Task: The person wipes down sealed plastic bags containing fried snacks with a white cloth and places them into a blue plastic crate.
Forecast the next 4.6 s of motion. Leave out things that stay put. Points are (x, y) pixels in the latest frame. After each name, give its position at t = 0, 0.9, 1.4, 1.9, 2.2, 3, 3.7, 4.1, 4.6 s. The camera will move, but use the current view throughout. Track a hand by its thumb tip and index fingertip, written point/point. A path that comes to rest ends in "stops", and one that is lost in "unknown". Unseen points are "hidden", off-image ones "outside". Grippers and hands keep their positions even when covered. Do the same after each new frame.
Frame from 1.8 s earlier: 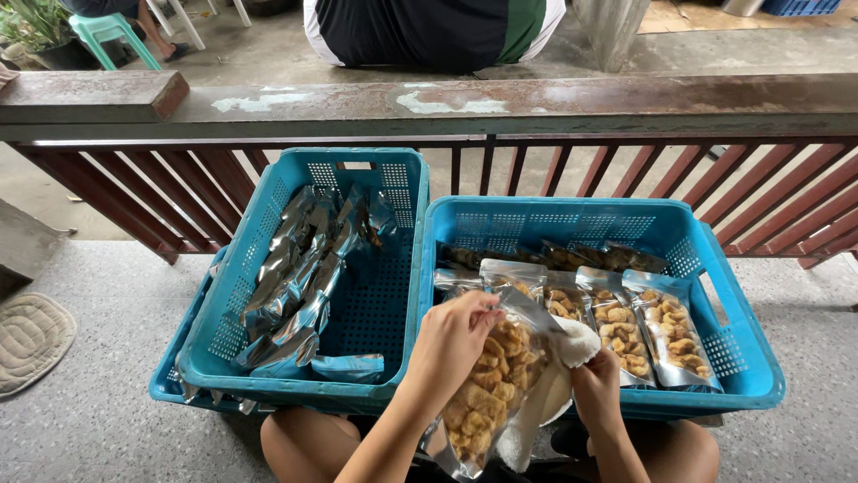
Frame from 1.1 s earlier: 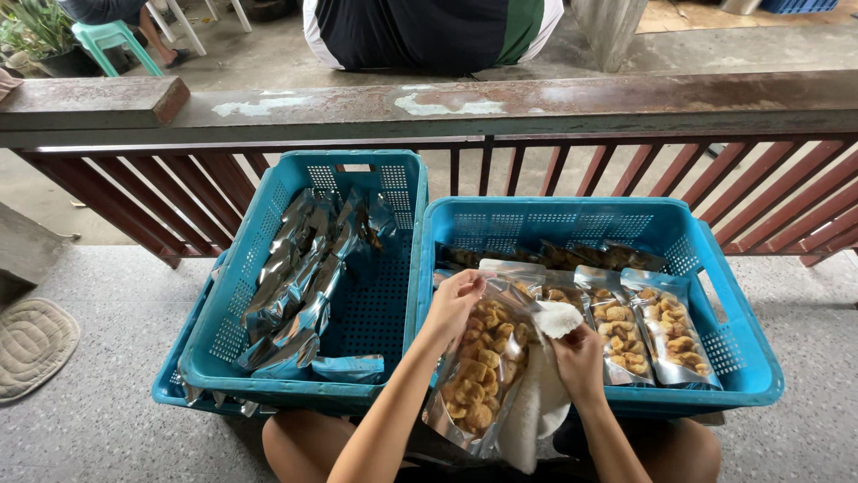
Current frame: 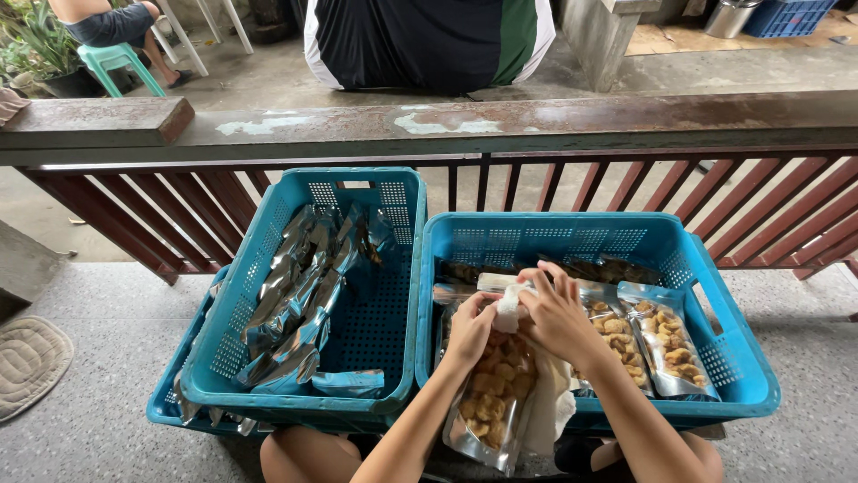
white cloth: (543, 382) (545, 394) (546, 398) (544, 404) (545, 402) (551, 395) (557, 403) (549, 398) (550, 399)
foil bag of fried snacks: (493, 389) (492, 393) (484, 395) (481, 404) (482, 399) (488, 408) (485, 403) (478, 411) (480, 403)
left hand: (495, 305)/(502, 298) (489, 319)/(501, 313) (480, 304)/(499, 310) (491, 314)/(503, 317) (478, 307)/(496, 313) (492, 331)/(505, 324) (483, 318)/(487, 318) (490, 323)/(497, 323) (483, 315)/(483, 320)
right hand: (530, 324)/(520, 296) (518, 335)/(490, 311) (540, 346)/(525, 334) (523, 339)/(493, 317) (538, 351)/(515, 335) (498, 335)/(495, 314) (541, 357)/(543, 351) (512, 347)/(512, 335) (534, 357)/(530, 352)

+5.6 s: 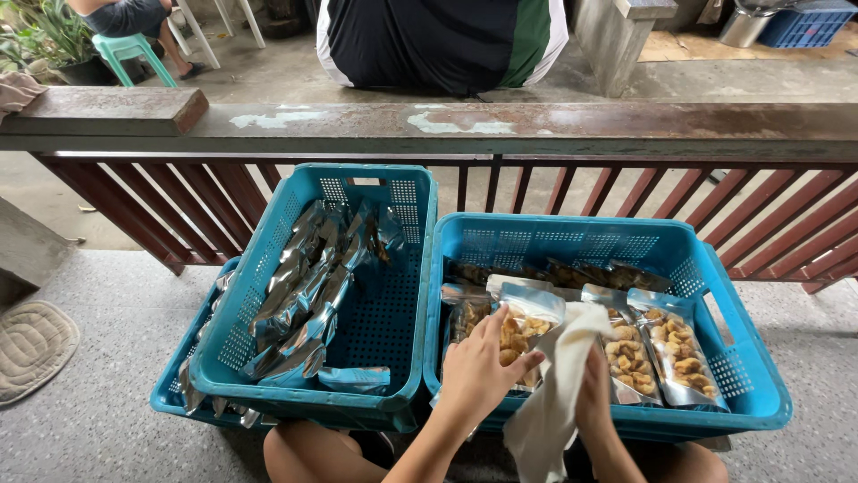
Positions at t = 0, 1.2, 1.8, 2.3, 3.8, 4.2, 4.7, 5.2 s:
white cloth: (556, 389) (589, 359) (557, 391) (542, 389) (489, 389) (483, 377) (517, 408) (524, 397)
foil bag of fried snacks: (523, 335) (540, 343) (523, 315) (505, 294) (482, 306) (485, 296) (444, 294) (500, 290)
left hand: (552, 359)/(498, 301) (578, 394)/(531, 328) (547, 333)/(518, 293) (513, 301)/(486, 264) (455, 302)/(486, 287) (459, 315)/(495, 298) (400, 292)/(408, 260) (533, 333)/(472, 285)
right hand: (577, 347)/(566, 333) (581, 331)/(554, 312) (529, 347)/(535, 330) (520, 367)/(528, 342) (488, 373)/(533, 322) (494, 362)/(524, 295) (532, 415)/(522, 371) (528, 269)/(497, 281)

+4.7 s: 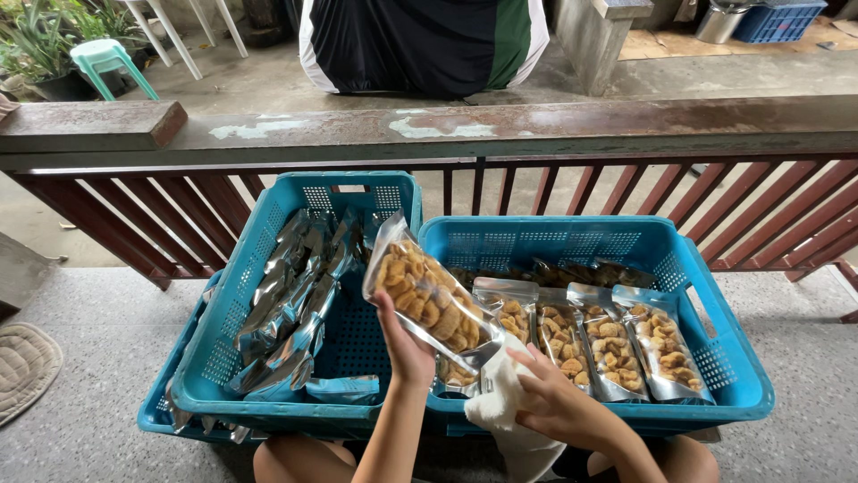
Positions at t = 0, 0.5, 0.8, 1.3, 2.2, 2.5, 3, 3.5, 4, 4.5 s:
white cloth: (507, 409) (513, 397) (513, 397) (513, 397) (532, 382) (567, 374) (556, 353) (531, 379) (518, 391) (528, 395)
foil bag of fried snacks: (429, 298) (486, 293) (474, 280) (458, 269) stops
foil bag of fried snacks: (374, 231) (374, 231) (374, 231) (374, 231) (374, 231) (371, 226) (378, 223) (344, 231) (425, 375) (496, 400)
left hand: (383, 298)/(392, 265) (519, 333)/(455, 288) (491, 329)/(476, 296) (458, 311)/(453, 284) (379, 243)/(371, 239) (369, 238)/(360, 248) (384, 242)/(380, 251) (324, 278)/(322, 297) (421, 334)/(425, 349) (525, 317)/(525, 318)
right hand: (523, 415)/(511, 371) (513, 270)/(484, 283) (492, 255)/(491, 258) (463, 303)/(452, 271) (553, 362)/(557, 377) (619, 347)/(593, 349) (627, 345)/(584, 324) (574, 341)/(541, 340) (587, 353)/(583, 377) (534, 346)/(541, 321)

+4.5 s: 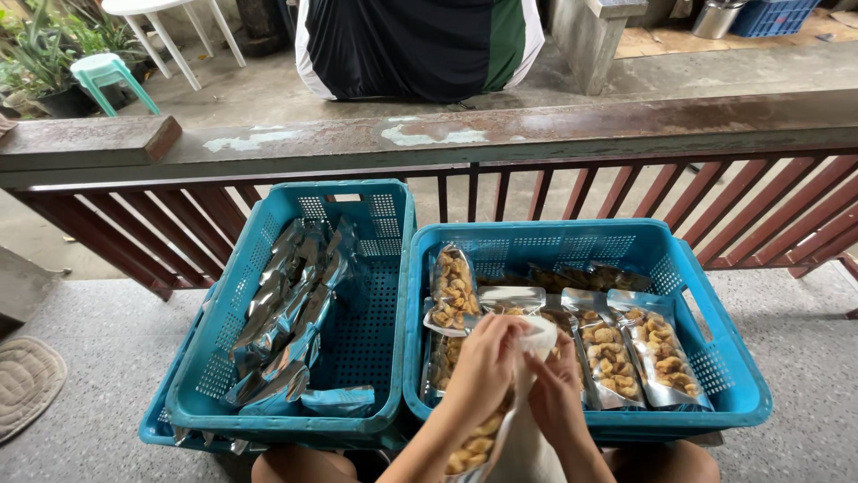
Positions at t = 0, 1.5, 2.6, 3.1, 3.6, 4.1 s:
white cloth: (526, 409) (537, 372) (539, 395) (544, 402) (543, 405) (539, 391)
foil bag of fried snacks: (480, 429) (468, 386) (475, 395) (476, 394) (476, 396) (467, 396)
left hand: (519, 331)/(521, 332) (482, 309)/(476, 302) (479, 308)/(490, 303) (476, 307)/(482, 317) (471, 307)/(477, 317) (459, 315)/(463, 312)
right hand: (531, 358)/(538, 332) (550, 339)/(553, 323) (506, 333)/(493, 316) (531, 343)/(519, 324) (518, 345)/(521, 320) (538, 313)/(536, 313)

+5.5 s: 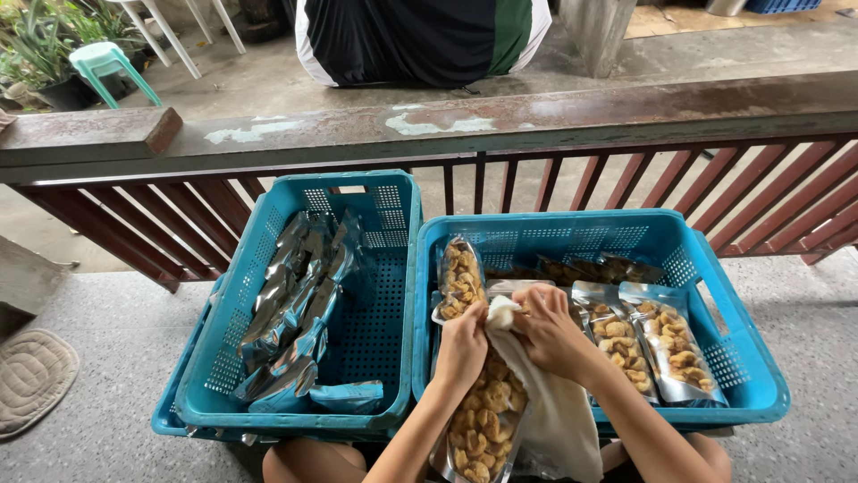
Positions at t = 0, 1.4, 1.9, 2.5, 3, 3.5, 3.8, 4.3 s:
white cloth: (552, 402) (507, 383) (485, 377) (491, 389) (516, 409) (503, 412) (515, 409) (487, 396)
foil bag of fried snacks: (483, 409) (489, 369) (486, 370) (468, 311) (471, 312) (492, 309) (493, 313) (484, 306)
left hand: (478, 321)/(490, 307) (507, 317)/(500, 296) (490, 338)/(504, 311) (461, 321)/(469, 298) (425, 305)/(446, 285) (435, 307)/(488, 294) (466, 352)/(494, 303) (480, 340)/(509, 322)
right hand: (517, 335)/(505, 319) (517, 358)/(516, 327) (500, 353)/(519, 316) (486, 374)/(514, 322) (553, 379)/(537, 366) (490, 413)/(495, 353) (510, 310)/(530, 263) (501, 352)/(515, 293)

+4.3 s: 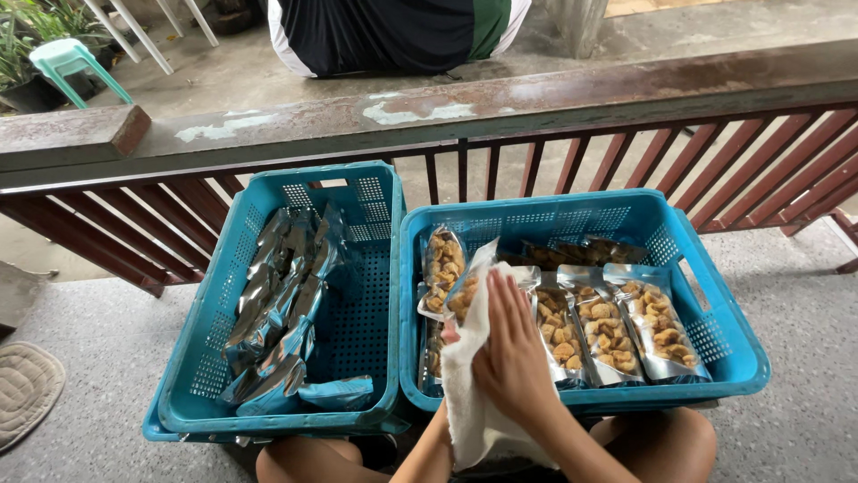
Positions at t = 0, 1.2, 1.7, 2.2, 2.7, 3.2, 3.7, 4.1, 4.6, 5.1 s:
white cloth: (472, 382) (542, 399) (549, 373) (549, 367) (527, 382) (507, 400) (526, 378) (524, 399) (542, 409) (542, 409)
foil bag of fried snacks: (469, 293) (500, 258) (505, 260) (500, 263) stops
foil bag of fried snacks: (337, 392) (337, 392) (337, 392) (337, 392) (337, 392) (343, 384) (404, 384) (428, 359) (468, 378) (486, 383)
left hand: (465, 327)/(495, 307) (504, 252)/(436, 223) (512, 307)/(504, 278) (512, 308)/(501, 311) (422, 292)/(412, 270) (339, 377)/(341, 372) (416, 357)/(414, 356) (504, 310)/(497, 307) (488, 307)/(495, 302) (496, 297)/(492, 303)
right hand: (485, 338)/(496, 278) (556, 320)/(502, 322) (527, 264)/(517, 267) (554, 267)/(554, 264) (569, 375)/(559, 355) (526, 371)/(529, 359) (556, 320)/(542, 324) (519, 350)/(517, 333) (534, 341)/(529, 327) (537, 322)/(537, 307)

